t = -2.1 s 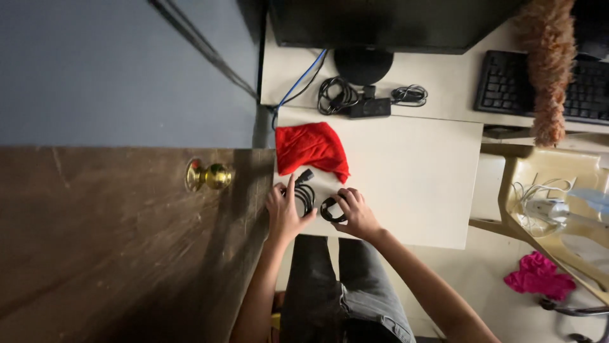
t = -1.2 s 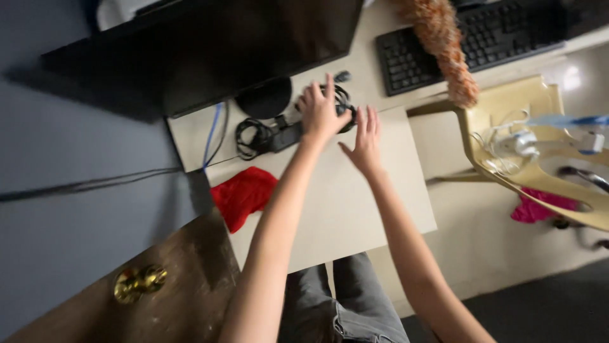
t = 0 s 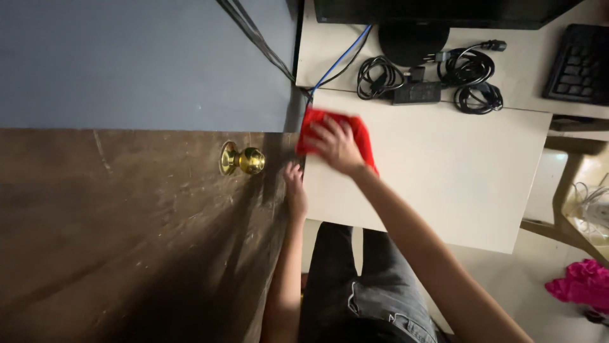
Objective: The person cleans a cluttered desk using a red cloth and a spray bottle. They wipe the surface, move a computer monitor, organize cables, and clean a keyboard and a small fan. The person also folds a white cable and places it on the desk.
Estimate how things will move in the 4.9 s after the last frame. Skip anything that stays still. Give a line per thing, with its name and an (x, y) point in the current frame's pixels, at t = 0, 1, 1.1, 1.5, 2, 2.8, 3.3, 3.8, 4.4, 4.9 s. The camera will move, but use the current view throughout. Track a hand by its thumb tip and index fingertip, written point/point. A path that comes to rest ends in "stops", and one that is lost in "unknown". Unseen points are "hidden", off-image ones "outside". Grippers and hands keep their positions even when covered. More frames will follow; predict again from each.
red cloth: (335, 136) (387, 202) (407, 197) (454, 146) (491, 176) (507, 217) (502, 225) outside outside outside
white fan power cord: (582, 200) (582, 200) (582, 200) (582, 200) (582, 200) (582, 200) (582, 200) (582, 200) (582, 200) outside
left hand: (295, 172)/(292, 162) (384, 181)/(378, 165) (402, 184)/(400, 165) (455, 164)/(451, 138) (509, 174)/(520, 151) (496, 229)/(505, 207) (494, 228)/(491, 202) outside outside outside
right hand: (314, 152)/(306, 137) (378, 214)/(368, 199) (398, 211)/(389, 199) (444, 158)/(447, 137) (484, 179)/(491, 158) (500, 230)/(510, 210) (510, 238)/(524, 216) outside outside outside

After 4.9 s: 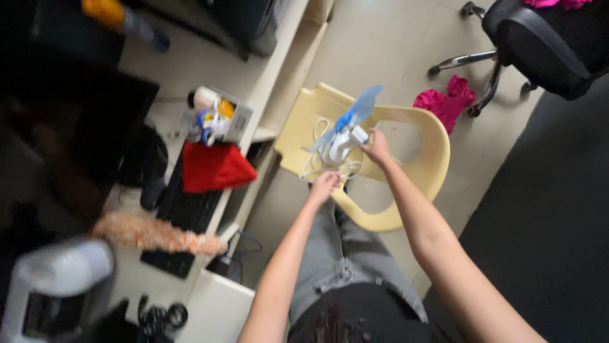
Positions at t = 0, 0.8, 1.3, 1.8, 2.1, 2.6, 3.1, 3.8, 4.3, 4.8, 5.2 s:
small white fan with blue blades: (349, 135) (353, 134) (342, 147) (267, 267) (235, 320) outside outside outside outside stops
white fan power cord: (325, 164) (318, 147) (323, 177) (327, 202) (317, 216) outside outside outside outside outside outside
left hand: (334, 174)/(339, 173) (358, 154)/(349, 132) (355, 181)/(350, 164) (301, 288)/(287, 283) (264, 336)/(250, 336) outside outside outside outside outside outside
right hand: (361, 146)/(371, 128) (354, 142)/(368, 129) (385, 151)/(381, 145) (332, 220)/(324, 213) (309, 198)/(305, 192) outside outside outside outside outside outside

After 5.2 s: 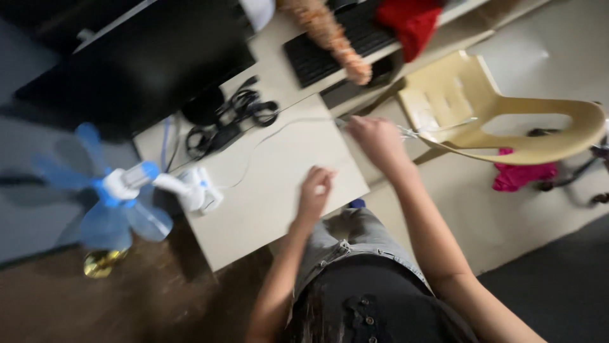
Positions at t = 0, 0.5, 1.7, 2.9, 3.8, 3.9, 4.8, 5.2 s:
white fan power cord: (328, 121) (420, 122) (440, 108) (431, 157) (446, 137) (444, 137) (412, 159) (432, 146)
left hand: (330, 179)/(334, 173) (427, 121)/(427, 121) (446, 125)/(443, 108) (419, 167)/(423, 173) (450, 147)/(451, 163) (450, 152)/(450, 164) (421, 129)/(421, 135) (433, 144)/(426, 172)
right hand: (348, 133)/(353, 126) (432, 133)/(450, 88) (472, 120)/(474, 107) (545, 73)/(519, 84) (461, 93)/(458, 101) (463, 92)/(459, 99) (441, 203)/(445, 200) (447, 132)/(448, 131)

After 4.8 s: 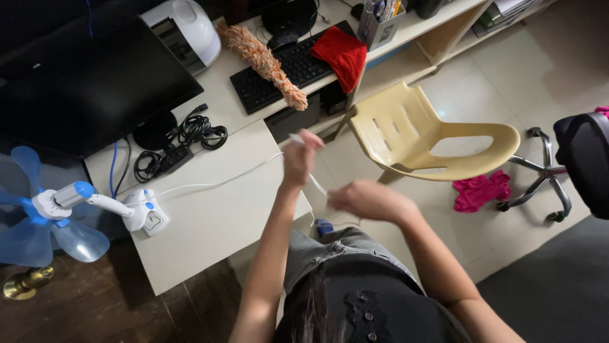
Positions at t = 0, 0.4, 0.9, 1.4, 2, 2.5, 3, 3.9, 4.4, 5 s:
white fan power cord: (306, 167) (327, 156) (303, 164) (300, 163) (331, 183) (315, 170) (249, 161) (242, 165) (301, 187) (280, 196)
left hand: (307, 140)/(318, 146) (316, 152)/(320, 178) (308, 154)/(309, 160) (282, 150)/(301, 168) (343, 189)/(337, 201) (323, 176)/(316, 186) (243, 147)/(254, 153) (236, 152)/(249, 158) (306, 192)/(319, 210) (289, 191)/(284, 208)
right hand: (333, 207)/(341, 205) (343, 144)/(349, 144) (334, 188)/(333, 187) (330, 162)/(331, 172) (334, 146)/(343, 153) (330, 181)/(329, 180) (314, 190)/(323, 197) (323, 194)/(340, 198) (312, 163)/(319, 170) (276, 188)/(270, 184)

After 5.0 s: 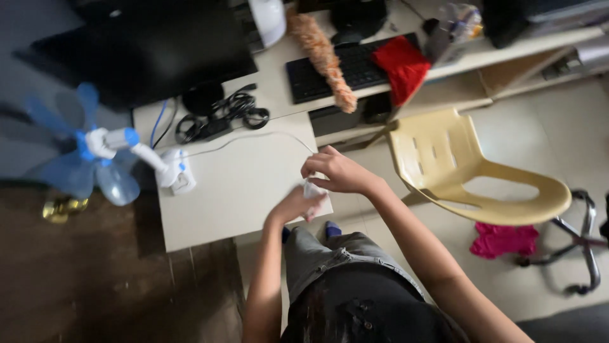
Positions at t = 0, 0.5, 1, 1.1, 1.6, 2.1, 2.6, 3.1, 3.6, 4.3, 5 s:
white fan power cord: (312, 191) (213, 200) (215, 208) (195, 204) (190, 192) (201, 194) (208, 191) (209, 187) (175, 173) (199, 178) (204, 166)
left hand: (321, 187)/(312, 203) (207, 187)/(219, 191) (205, 206)/(212, 218) (165, 193)/(177, 204) (176, 180)/(186, 189) (184, 185)/(184, 197) (199, 180)/(210, 181) (197, 187)/(189, 180) (162, 175)/(147, 168) (185, 188)/(185, 176) (193, 182)/(191, 170)
right hand: (312, 181)/(307, 177) (255, 202)/(243, 198) (199, 191)/(193, 189) (196, 198)/(195, 197) (177, 183)/(173, 182) (176, 173)/(177, 185) (183, 174)/(185, 181) (192, 173)/(195, 163) (184, 167)/(184, 161) (179, 173)/(190, 178) (200, 159)/(196, 153)

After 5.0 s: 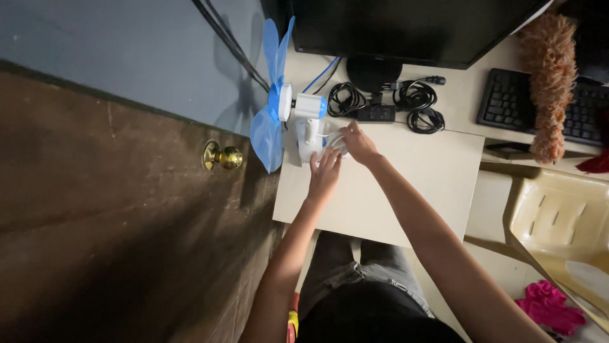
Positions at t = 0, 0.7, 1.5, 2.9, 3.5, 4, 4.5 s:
red cloth: (599, 148) (599, 148) (599, 148) outside (500, 201) (522, 208) outside
fluffy orange duster: (550, 86) (550, 86) (550, 86) (530, 93) (436, 163) (472, 154) (486, 140)
left hand: (337, 168)/(339, 154) (342, 171)/(342, 157) (461, 204)/(474, 186) (521, 163)/(516, 154) (431, 224)/(420, 218) (475, 213)/(470, 192) (588, 115)/(596, 98)
right hand: (343, 139)/(340, 129) (346, 153)/(350, 128) (477, 197)/(485, 182) outside (525, 200)/(530, 190) (546, 214)/(555, 203) outside

